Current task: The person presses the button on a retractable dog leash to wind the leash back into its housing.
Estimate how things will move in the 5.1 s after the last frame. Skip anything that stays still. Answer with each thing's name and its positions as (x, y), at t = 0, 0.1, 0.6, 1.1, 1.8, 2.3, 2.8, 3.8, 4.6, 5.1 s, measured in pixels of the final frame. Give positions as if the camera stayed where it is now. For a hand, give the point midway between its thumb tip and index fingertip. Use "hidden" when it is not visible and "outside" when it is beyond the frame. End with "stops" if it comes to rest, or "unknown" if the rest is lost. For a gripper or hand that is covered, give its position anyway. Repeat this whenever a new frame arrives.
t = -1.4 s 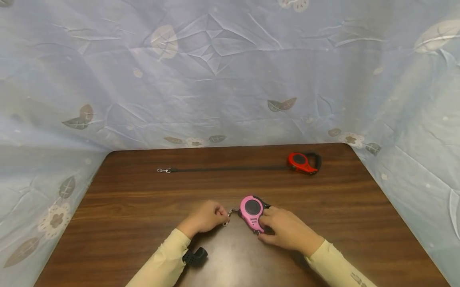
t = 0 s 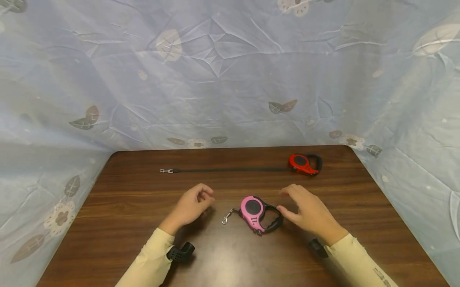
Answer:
left hand: (213, 196) (208, 193) (189, 184) (178, 178) (174, 173) (171, 170) (170, 170) (171, 171) stops
right hand: (277, 201) (281, 196) (297, 184) (303, 177) (304, 171) (304, 169) (303, 168) (306, 171) stops

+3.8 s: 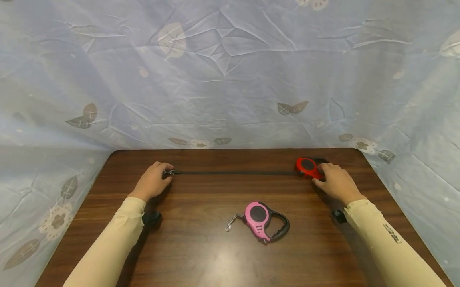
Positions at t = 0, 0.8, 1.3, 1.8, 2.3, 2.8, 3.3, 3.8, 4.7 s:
red retractable dog leash: (308, 167) (308, 168) (308, 168) (309, 169) (312, 174) (314, 176) stops
left hand: (173, 173) (171, 173) (171, 175) (169, 179) (167, 176) (167, 180) stops
right hand: (314, 175) (313, 176) (314, 176) (315, 178) (313, 176) (313, 178) (311, 179) (314, 182) (321, 188)

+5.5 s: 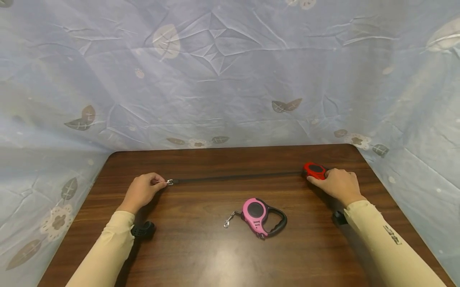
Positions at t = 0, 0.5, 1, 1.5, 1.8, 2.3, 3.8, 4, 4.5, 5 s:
red retractable dog leash: (315, 172) (314, 174) (316, 175) (313, 173) (313, 169) (312, 166) (317, 159) stops
left hand: (165, 183) (164, 182) (164, 182) (165, 181) (165, 179) (162, 177) (154, 171) stops

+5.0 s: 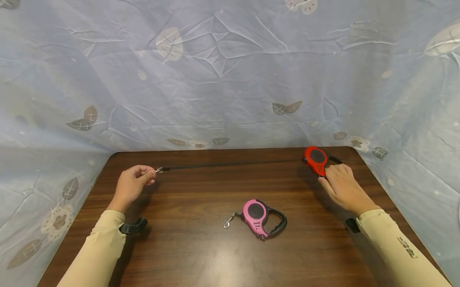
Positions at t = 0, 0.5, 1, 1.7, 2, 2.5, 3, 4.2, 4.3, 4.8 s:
red retractable dog leash: (316, 159) (317, 158) (317, 158) (322, 157) (315, 156) (311, 156) (309, 156) (305, 156) stops
left hand: (155, 171) (154, 168) (152, 168) (155, 169) (158, 168) (162, 168) (163, 168) (167, 169) (167, 169) (171, 170)
right hand: (322, 180) (323, 179) (324, 179) (327, 178) (320, 177) (316, 176) (313, 176) (310, 174) stops

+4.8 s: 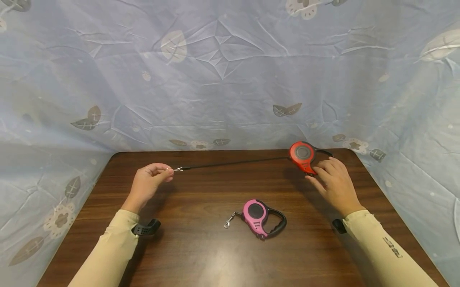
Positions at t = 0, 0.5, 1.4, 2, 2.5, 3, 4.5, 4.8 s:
red retractable dog leash: (303, 155) (300, 155) (291, 155) (286, 156) (280, 157) (276, 159) (269, 167) (266, 167)
left hand: (172, 170) (177, 171) (184, 172) (190, 173) (194, 173) (198, 173) (205, 172) (209, 173)
right hand: (308, 174) (306, 172) (298, 173) (293, 173) (287, 175) (284, 177) (275, 184) (272, 185)

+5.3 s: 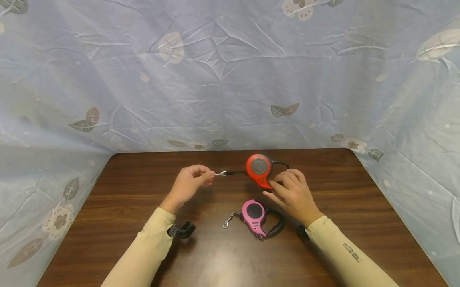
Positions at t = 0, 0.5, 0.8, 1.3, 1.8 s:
red retractable dog leash: (259, 170) (256, 170) (256, 169) (253, 170) (249, 176)
left hand: (213, 174) (219, 174) (221, 173) (222, 173) (227, 176)

